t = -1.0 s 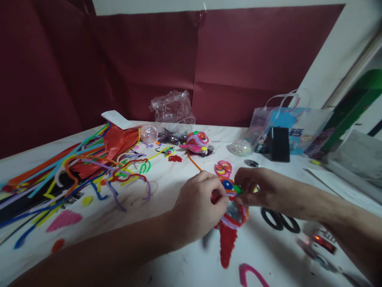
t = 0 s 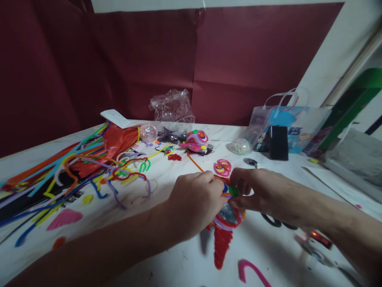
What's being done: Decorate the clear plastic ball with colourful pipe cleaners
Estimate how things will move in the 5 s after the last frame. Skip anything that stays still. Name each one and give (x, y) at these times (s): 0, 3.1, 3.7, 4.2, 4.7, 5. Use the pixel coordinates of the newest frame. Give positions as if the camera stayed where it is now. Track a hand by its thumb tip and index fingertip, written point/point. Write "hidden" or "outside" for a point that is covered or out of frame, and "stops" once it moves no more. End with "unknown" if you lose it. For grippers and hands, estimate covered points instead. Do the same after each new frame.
clear plastic ball decorated with colourful pipe cleaners and red fins: (229, 212) (223, 212) (224, 211) (222, 207) (217, 201) (211, 194)
left hand: (220, 196)/(214, 199) (211, 196)/(217, 185) (214, 198)/(216, 189) (216, 195)/(218, 177) (212, 191)/(212, 175) (202, 187)/(207, 171)

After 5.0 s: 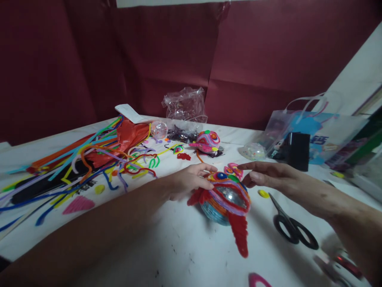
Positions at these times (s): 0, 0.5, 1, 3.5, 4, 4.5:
clear plastic ball decorated with colourful pipe cleaners and red fins: (225, 199) (223, 198) (226, 203) stops
left hand: (215, 189)/(221, 173) (212, 189)/(217, 176) (211, 194)/(207, 189) (209, 196)/(208, 202) (210, 197)/(208, 199) (222, 195)/(217, 181)
right hand: (243, 174)/(231, 172) (228, 183)/(223, 181) (234, 194)/(229, 193) (236, 201)/(246, 206) (231, 197)/(234, 201) (233, 196)/(242, 206)

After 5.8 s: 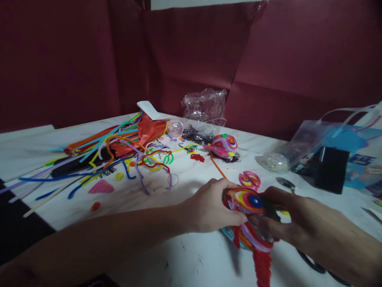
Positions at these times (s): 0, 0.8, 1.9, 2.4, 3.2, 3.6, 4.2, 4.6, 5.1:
clear plastic ball decorated with colourful pipe cleaners and red fins: (248, 221) (251, 225) (245, 224) (248, 228) (246, 222) (240, 219) (241, 214) (239, 207) (240, 209)
left hand: (249, 222)/(244, 193) (244, 213)/(238, 210) (230, 211)/(227, 216) (227, 212)/(230, 221) (229, 214)/(234, 226) (233, 214)/(218, 198) (241, 216)/(240, 189) (235, 205)/(232, 184) (238, 207)/(233, 185)
right hand: (257, 211)/(261, 211) (257, 209)/(260, 211) (243, 206)/(254, 206) (244, 210)/(257, 208) (248, 222)/(256, 211) (253, 220)/(257, 211) (253, 219)/(244, 193) (253, 206)/(249, 183) (250, 212)/(248, 185)

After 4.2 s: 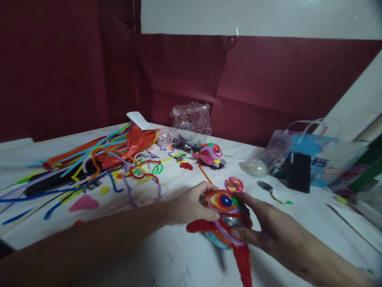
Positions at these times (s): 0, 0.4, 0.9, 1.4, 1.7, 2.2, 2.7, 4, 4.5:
left hand: (224, 221)/(223, 196) (219, 211)/(217, 192) (221, 213)/(217, 192) (224, 215)/(220, 194) (227, 218)/(220, 193) (225, 210)/(218, 191) (226, 217)/(220, 192) (221, 211)/(218, 192) (225, 212)/(219, 191)
right hand: (234, 224)/(227, 199) (233, 210)/(232, 189) (232, 217)/(231, 191) (229, 213)/(231, 193) (229, 214)/(231, 192) (230, 212)/(231, 189) (232, 209)/(224, 191) (229, 214)/(227, 188) (228, 213)/(229, 189)

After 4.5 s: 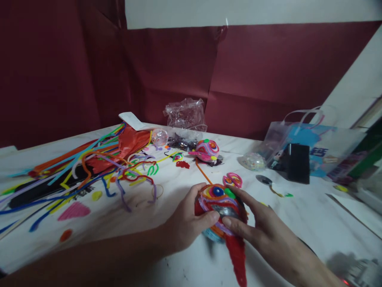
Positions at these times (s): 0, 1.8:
clear plastic ball decorated with colourful pipe cleaners and red fins: (220, 211) (230, 206)
left hand: (220, 212)/(213, 189) (228, 200)/(223, 186)

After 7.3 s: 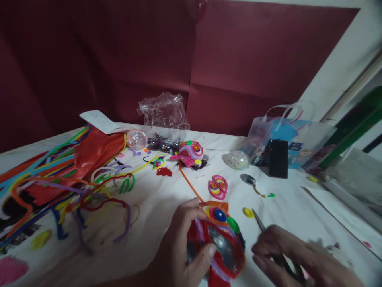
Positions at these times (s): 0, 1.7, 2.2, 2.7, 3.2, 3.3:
left hand: (203, 247)/(206, 218) (207, 254)/(208, 227) (207, 255)/(209, 225) (209, 256)/(216, 231) stops

